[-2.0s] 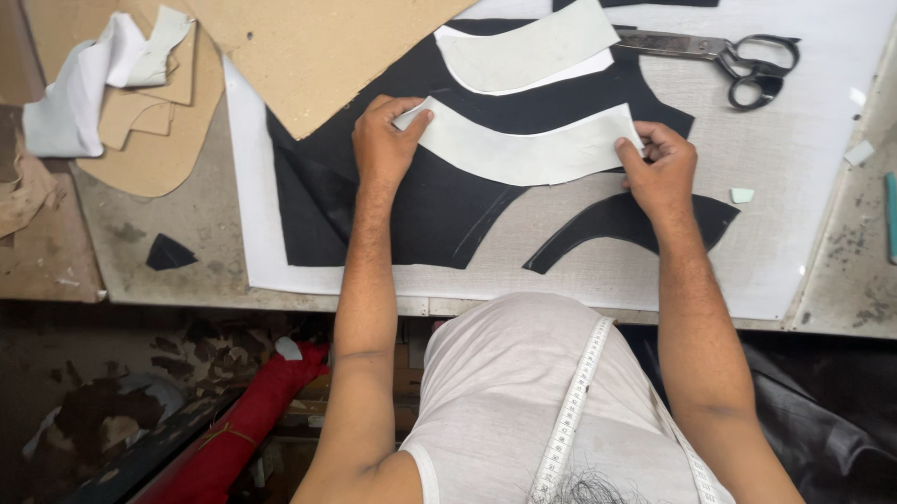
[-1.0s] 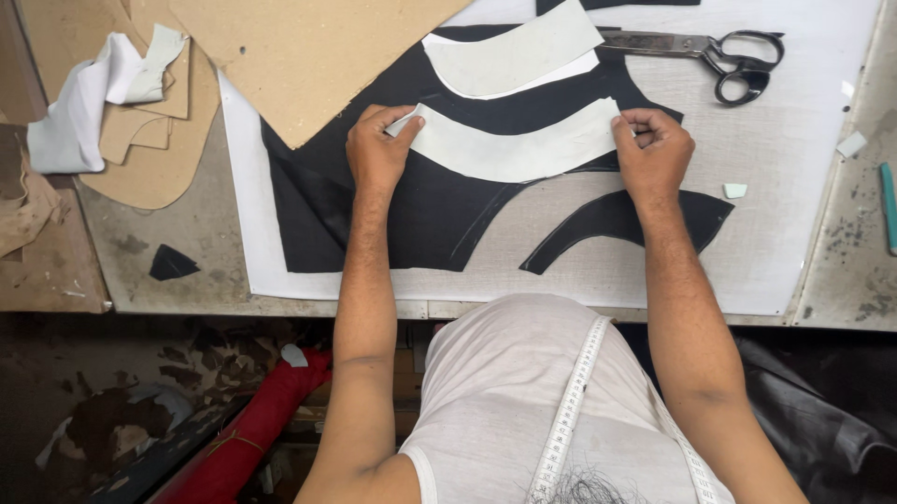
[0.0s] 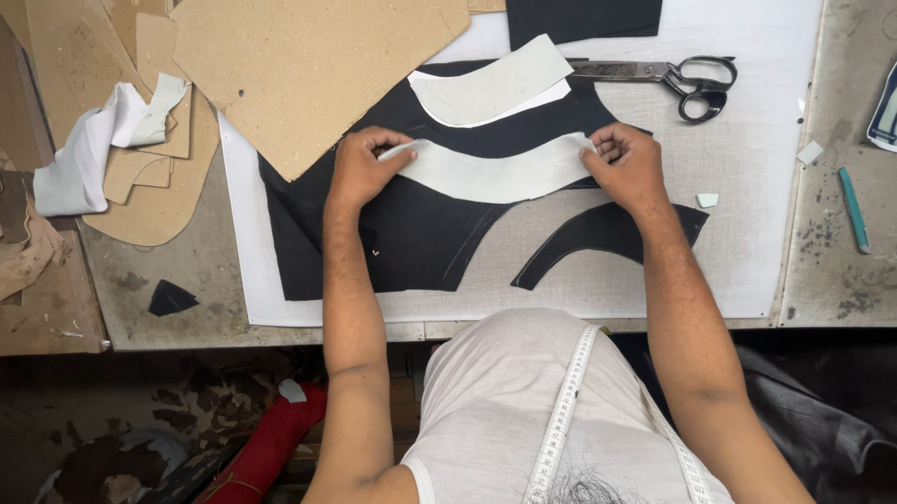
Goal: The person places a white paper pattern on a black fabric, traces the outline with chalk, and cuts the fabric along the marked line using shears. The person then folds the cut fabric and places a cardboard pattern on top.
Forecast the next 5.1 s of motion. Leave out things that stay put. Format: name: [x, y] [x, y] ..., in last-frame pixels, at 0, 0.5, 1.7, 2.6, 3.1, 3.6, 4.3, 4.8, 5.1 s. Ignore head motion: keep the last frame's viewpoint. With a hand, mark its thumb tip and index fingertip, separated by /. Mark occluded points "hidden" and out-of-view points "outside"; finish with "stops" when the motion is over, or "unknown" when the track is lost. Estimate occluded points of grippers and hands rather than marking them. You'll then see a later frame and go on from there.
white curved pattern strip: [493, 178] [495, 176] [491, 169] [490, 172] [490, 170] [490, 172] [496, 150] [491, 92] [478, 100]
layered white curved pieces: [493, 90] [493, 90] [493, 90] [493, 90] [493, 90] [493, 90] [493, 90] [493, 90] [514, 47]
left hand: [415, 159]/[410, 148] [411, 155]/[405, 145] [413, 144]/[410, 137] [393, 143]/[385, 119] [393, 143]/[388, 125] [414, 153]/[400, 116] [437, 157]/[425, 139] [430, 114]/[439, 75] [446, 118]/[445, 92]
right hand: [585, 155]/[591, 149] [585, 137]/[590, 132] [585, 139]/[588, 134] [580, 145]/[584, 131] [583, 141]/[588, 130] [581, 152]/[587, 140] [555, 140]/[563, 122] [548, 75]/[559, 35] [488, 109]/[480, 78]

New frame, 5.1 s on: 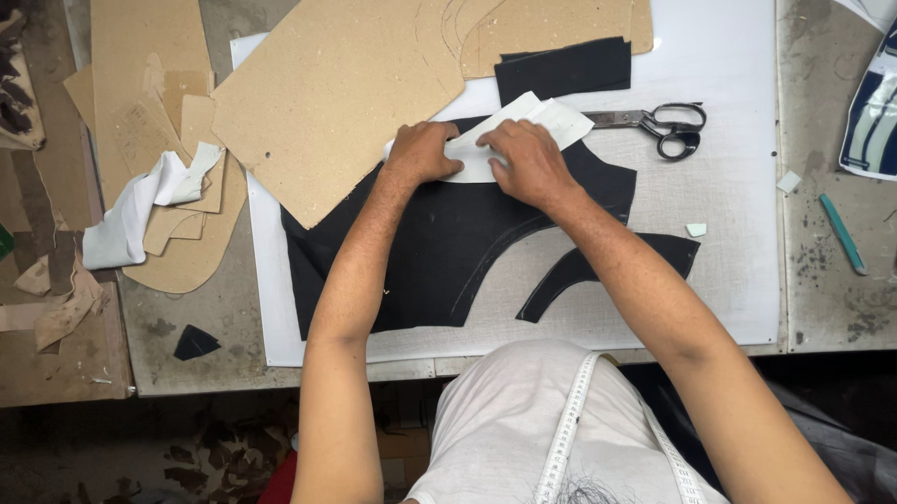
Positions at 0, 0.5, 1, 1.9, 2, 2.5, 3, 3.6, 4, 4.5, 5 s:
white curved pattern strip: [484, 157] [465, 260] [459, 228] [530, 186] [531, 185] [536, 191] [495, 158] [492, 175] [498, 167] [506, 157] [548, 172]
layered white curved pieces: [514, 112] [463, 223] [441, 207] [519, 163] [519, 162] [515, 167] hidden hidden hidden hidden [530, 150]
chalk-marked black fabric panel: [442, 224] [442, 224] [442, 224] [442, 224] [442, 224] [441, 223] [426, 225] [439, 227] [415, 207] [420, 218] [441, 216]
left hand: [456, 173]/[454, 150] [466, 280]/[453, 262] [443, 282]/[418, 237] [549, 226]/[545, 195] [547, 220]/[544, 195] [533, 200]/[525, 179] [526, 207]/[523, 181] [354, 148]/[334, 117] [470, 193]/[472, 176] [484, 172]/[471, 147] [525, 168]/[500, 156]
right hand: [493, 165]/[484, 139] [473, 271]/[472, 260] [482, 234]/[478, 220] [565, 195]/[579, 176] [606, 194]/[620, 177] [624, 179]/[625, 175] [549, 186]/[570, 173] [545, 185]/[562, 177] [464, 198]/[488, 169] [564, 200]/[587, 162] [616, 188]/[616, 177]

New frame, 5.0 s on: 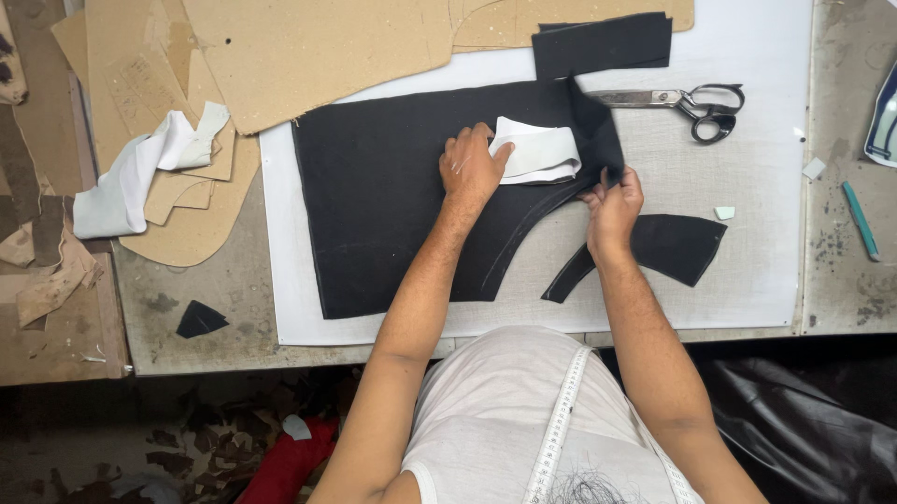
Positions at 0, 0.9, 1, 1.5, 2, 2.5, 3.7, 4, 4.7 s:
white curved pattern strip: [537, 153] [262, 251] [255, 269] [348, 213] [391, 177] hidden hidden hidden hidden
layered white curved pieces: [519, 130] [229, 257] [223, 273] [312, 212] [373, 203] hidden hidden hidden hidden
chalk-marked black fabric panel: [428, 196] [391, 200] [391, 200] [458, 197] [458, 201] [395, 213] outside outside outside
large cardboard pattern: [325, 49] [325, 49] [325, 49] [325, 49] [325, 49] [325, 49] [325, 49] [325, 49] outside
tailor's shears: [678, 99] [678, 99] [678, 99] [678, 99] [678, 99] [678, 99] [678, 99] [678, 99] [668, 126]
left hand: [513, 148]/[488, 136] [271, 252]/[243, 239] [265, 269]/[241, 258] [351, 226]/[331, 199] [398, 196]/[389, 186] [395, 218]/[403, 199] [349, 261]/[346, 244] [357, 220]/[345, 199] [221, 51]/[222, 33]
right hand: [604, 168]/[604, 157] [424, 200]/[426, 141] [453, 177]/[472, 120] [530, 166]/[539, 133] [524, 185]/[532, 152] [410, 196]/[404, 152] outside outside [680, 145]/[706, 113]

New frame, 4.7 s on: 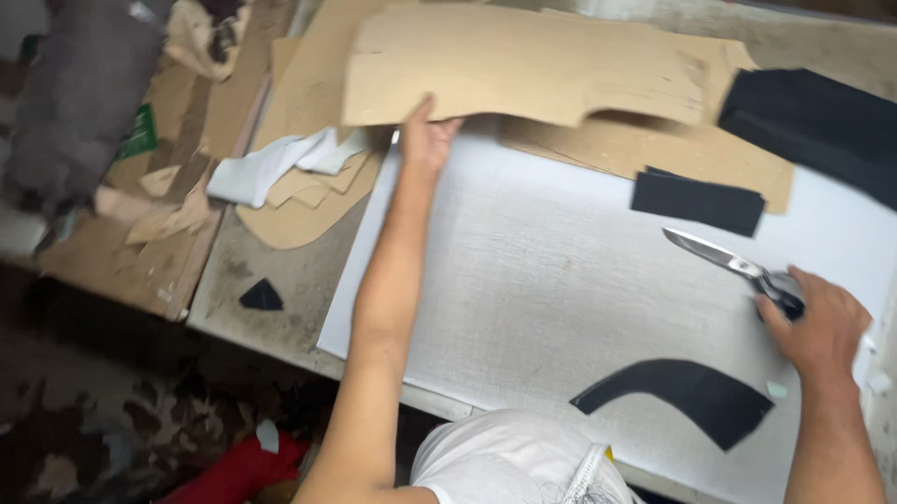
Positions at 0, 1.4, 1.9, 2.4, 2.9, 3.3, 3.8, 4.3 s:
large cardboard pattern: [519, 66] [452, 77] stops
tailor's shears: [751, 273] outside outside stops
curved black fabric scrap: [684, 388] [710, 362] [754, 297] outside [891, 274] stops
rectangular black fabric strips: [697, 202] [697, 202] [697, 202] [646, 183] [731, 271] outside outside outside
folded black fabric body panel: hidden outside outside outside outside outside [600, 219] [547, 244]
left hand: [428, 92]/[430, 84] [683, 345]/[684, 330] [707, 261]/[725, 239] [614, 178]/[613, 155] [698, 257]/[710, 247] [885, 353]/outside [591, 246]/[609, 229] [496, 212]/[488, 178]
right hand: [757, 296]/[787, 277] outside [770, 324]/[763, 308] outside outside outside [634, 263]/[656, 232] [589, 278]/[596, 270]

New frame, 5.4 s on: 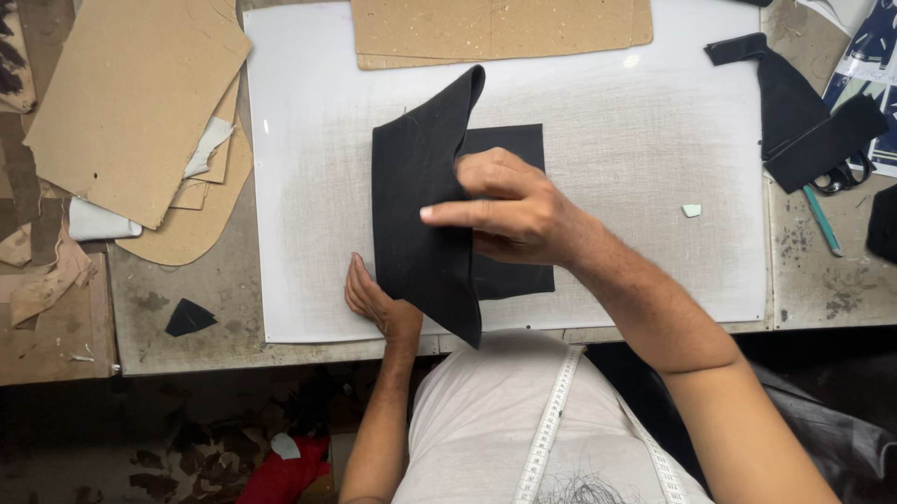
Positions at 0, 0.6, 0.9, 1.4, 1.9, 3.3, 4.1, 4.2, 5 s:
folded black fabric body panel: [428, 210] [469, 261] [478, 197] [451, 201] [444, 214] [469, 225] [465, 235] [465, 231] [627, 187]
pale green tailor's chalk: [691, 210] [691, 210] [691, 210] [728, 192] [736, 184] stops
left hand: [416, 272]/[357, 257] [250, 234]/[214, 213] [410, 162]/[388, 105] [300, 224]/[268, 224] [297, 260]/[275, 265] [299, 262]/[280, 247] [454, 173]/[462, 169] [455, 171]/[464, 166] [376, 49]/[341, 15]
right hand: [442, 235]/[428, 221] [702, 196]/[700, 181] [644, 185]/[647, 172] [720, 194]/[728, 175] [607, 204]/[624, 212] [534, 287]/[540, 269] [554, 264]/[561, 250] [554, 242]/[564, 212] [578, 228]/[604, 189]

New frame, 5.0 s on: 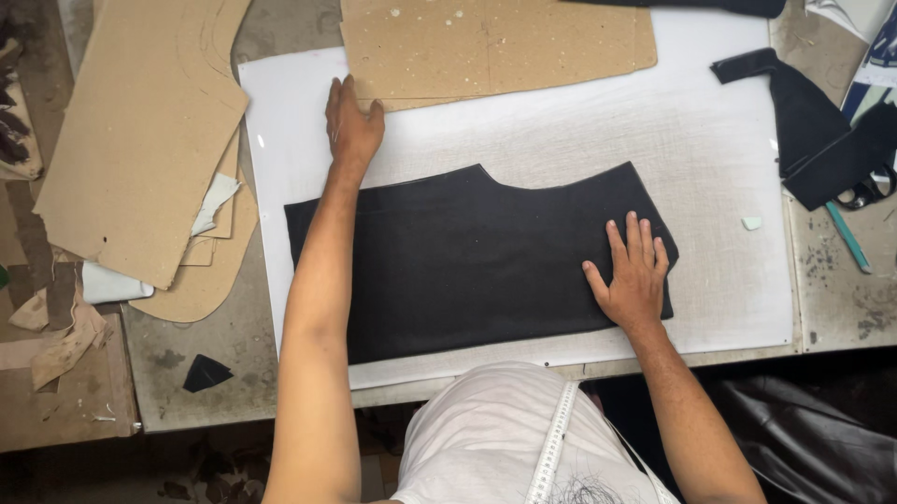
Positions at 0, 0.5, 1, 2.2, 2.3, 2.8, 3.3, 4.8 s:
cardboard pattern with red tab: [491, 25] [494, 14] [257, 45] [451, 229] [452, 230] [452, 231] [449, 230] [444, 255]
small white-spotted cardboard pattern: [498, 59] [517, 53] [350, 157] [451, 283] [452, 284] [454, 282] [451, 283] [686, 291]
left hand: [379, 100]/[345, 71] [370, 28]/[362, 17] [151, 190]/[134, 121] [320, 283]/[306, 256] [320, 285]/[306, 257] [316, 281]/[302, 255] [314, 282]/[298, 256] [599, 205]/[608, 167]
right hand: [586, 265]/[611, 225] [585, 266]/[610, 227] [594, 249]/[602, 224] [592, 274]/[600, 253] [594, 275]/[602, 252] [597, 277]/[601, 251] [593, 277]/[600, 250] [719, 325]/[730, 306]

